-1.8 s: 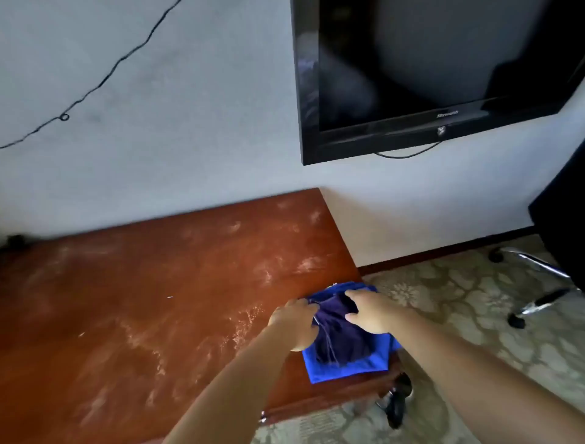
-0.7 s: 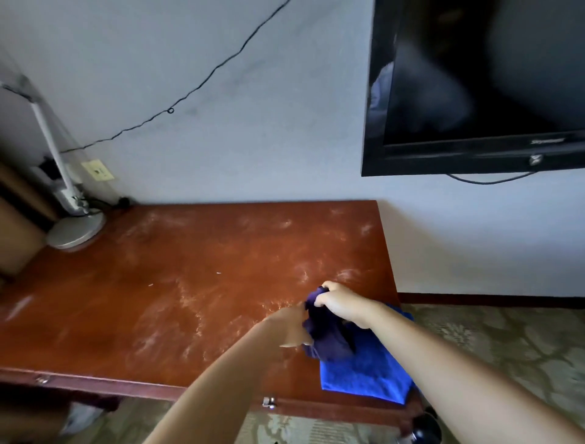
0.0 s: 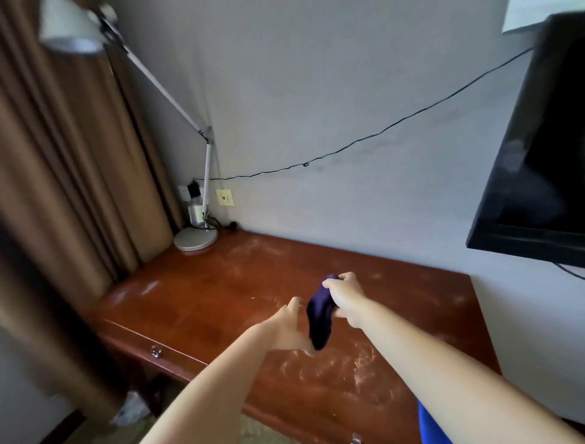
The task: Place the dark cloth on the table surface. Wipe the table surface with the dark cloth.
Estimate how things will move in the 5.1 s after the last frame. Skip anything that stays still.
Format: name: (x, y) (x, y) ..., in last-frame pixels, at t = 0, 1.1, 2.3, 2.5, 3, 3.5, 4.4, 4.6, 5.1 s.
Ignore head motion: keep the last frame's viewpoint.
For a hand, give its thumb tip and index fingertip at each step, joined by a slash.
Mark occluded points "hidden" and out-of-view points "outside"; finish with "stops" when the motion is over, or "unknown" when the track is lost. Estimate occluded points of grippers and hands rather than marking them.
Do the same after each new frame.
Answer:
dark purple cloth: (321, 313) (158, 310) (110, 286) (116, 295) (117, 300) (114, 295) (115, 298) (119, 303) (123, 302)
left hand: (316, 354)/(306, 303) (129, 297)/(143, 291) (94, 300)/(98, 297) (99, 303)/(107, 301) (110, 306)/(109, 308) (104, 295)/(102, 299) (103, 291)/(98, 290) (108, 297)/(102, 298) (112, 298)/(106, 298)
right hand: (326, 285)/(332, 282) (174, 301)/(169, 299) (130, 278)/(122, 277) (131, 287)/(129, 290) (122, 299)/(126, 296) (112, 289)/(113, 284) (119, 290)/(122, 286) (123, 297)/(125, 291) (125, 296)/(126, 288)

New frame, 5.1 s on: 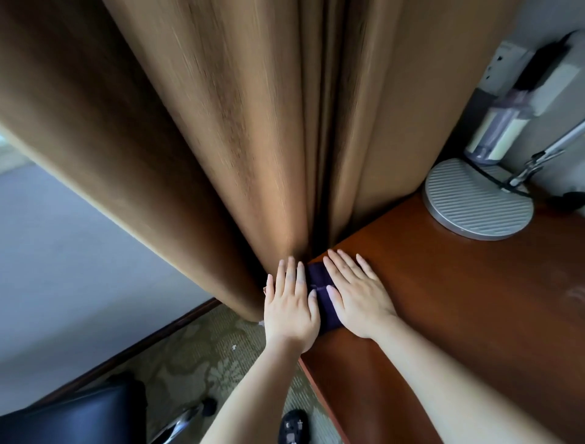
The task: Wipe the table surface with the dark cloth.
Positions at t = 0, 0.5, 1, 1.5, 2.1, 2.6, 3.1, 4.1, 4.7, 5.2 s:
dark purple cloth: (322, 296) (315, 309) (311, 301) (322, 316) (349, 309) (364, 305) (378, 329) (398, 295) (402, 281) (408, 239)
left hand: (310, 291)/(297, 270) (305, 308)/(290, 288) (300, 294)/(290, 268) (312, 314)/(297, 291) (340, 304)/(326, 280) (358, 300)/(345, 260) (375, 322)/(363, 277) (395, 286)/(381, 250) (401, 269)/(391, 235) (405, 225)/(402, 201)
right hand: (327, 284)/(326, 257) (325, 299)/(330, 274) (321, 290)/(324, 267) (334, 304)/(341, 283) (357, 298)/(357, 272) (378, 296)/(387, 275) (391, 319)/(396, 295) (416, 289)/(418, 256) (416, 269)/(415, 242) (422, 231)/(421, 206)

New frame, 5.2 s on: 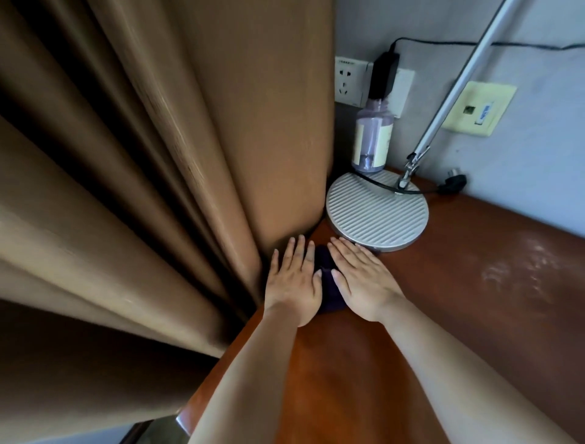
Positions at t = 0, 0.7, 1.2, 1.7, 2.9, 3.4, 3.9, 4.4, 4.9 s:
dark purple cloth: (327, 277) (350, 313) (344, 273) (331, 292) (315, 295) (298, 407) (273, 342) (261, 398) outside
left hand: (319, 263)/(309, 235) (337, 308)/(323, 275) (334, 266)/(330, 236) (319, 290)/(310, 259) (307, 295)/(300, 262) (293, 443)/(272, 363) (267, 342)/(255, 301) (250, 401)/(230, 359) outside/(226, 398)
right hand: (335, 268)/(329, 235) (376, 323)/(364, 276) (362, 281)/(361, 247) (344, 298)/(340, 260) (329, 304)/(328, 262) (309, 418)/(311, 362) (279, 353)/(281, 300) (273, 424)/(267, 346) outside/(262, 386)

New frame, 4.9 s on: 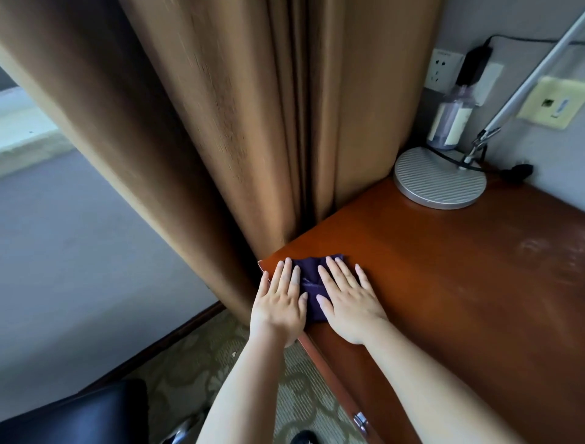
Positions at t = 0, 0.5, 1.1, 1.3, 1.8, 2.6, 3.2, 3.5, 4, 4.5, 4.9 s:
dark purple cloth: (312, 288) (297, 258) (307, 312) (304, 307) (288, 259) (329, 309) (352, 283) (356, 270) (373, 347) (398, 362) (425, 318)
left hand: (307, 286)/(294, 257) (292, 258)/(282, 239) (305, 331)/(290, 322) (299, 317)/(280, 278) (282, 261)/(270, 238) (322, 314)/(311, 272) (345, 283)/(344, 247) (351, 265)/(350, 236) (363, 349)/(369, 300) (390, 366)/(401, 316) (424, 310)/(430, 277)
right hand: (322, 295)/(319, 259) (303, 257)/(304, 232) (320, 319)/(315, 278) (315, 310)/(312, 272) (295, 258)/(291, 231) (349, 322)/(343, 275) (364, 280)/(367, 278) (366, 270)/(373, 251) unknown

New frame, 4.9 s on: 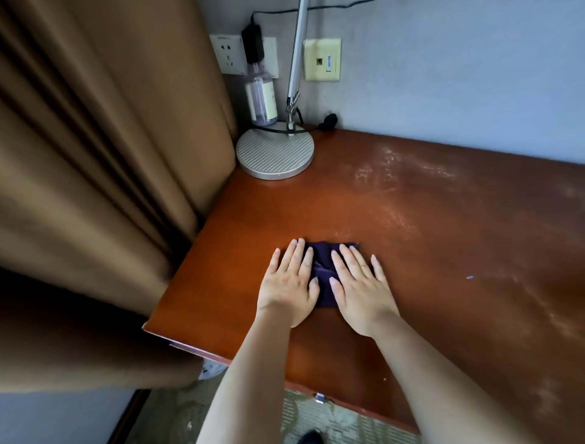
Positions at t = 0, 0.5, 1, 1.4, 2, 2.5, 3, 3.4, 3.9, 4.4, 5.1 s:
dark purple cloth: (324, 274) (330, 288) (354, 353) (359, 347) (360, 265) (367, 305) (379, 362) (374, 329) (357, 252) (353, 258) (323, 242)
left hand: (319, 269)/(310, 238) (321, 284)/(312, 251) (347, 354)/(331, 311) (352, 355)/(340, 299) (352, 261)/(347, 231) (355, 300)/(347, 264) (376, 379)/(358, 319) (369, 337)/(355, 285) (353, 249)/(345, 219) (348, 257)/(338, 227) (316, 241)/(308, 214)
right hand: (334, 270)/(338, 264) (343, 293)/(346, 258) unknown

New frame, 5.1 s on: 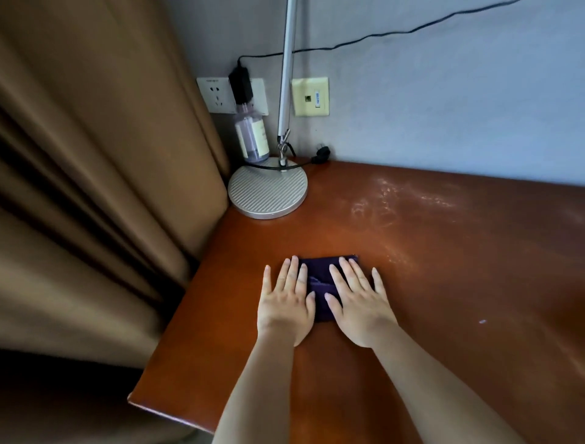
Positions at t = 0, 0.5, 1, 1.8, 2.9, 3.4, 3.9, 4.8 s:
dark purple cloth: (321, 288) (313, 247) (302, 289) (296, 234) (310, 251) (319, 235) (335, 290) (361, 250)
left hand: (314, 287)/(304, 257) (305, 243)/(299, 218) (295, 287)/(284, 259) (290, 234)/(282, 211) (303, 248)/(298, 224) (311, 234)/(306, 212) (328, 288)/(318, 259) (354, 247)/(350, 223)
right hand: (330, 290)/(331, 258) (318, 246)/(326, 223) (313, 293)/(316, 258) (302, 232)/(305, 210) (316, 250)/(319, 227) (325, 233)/(330, 212) (349, 299)/(347, 261) (370, 249)/(375, 226)

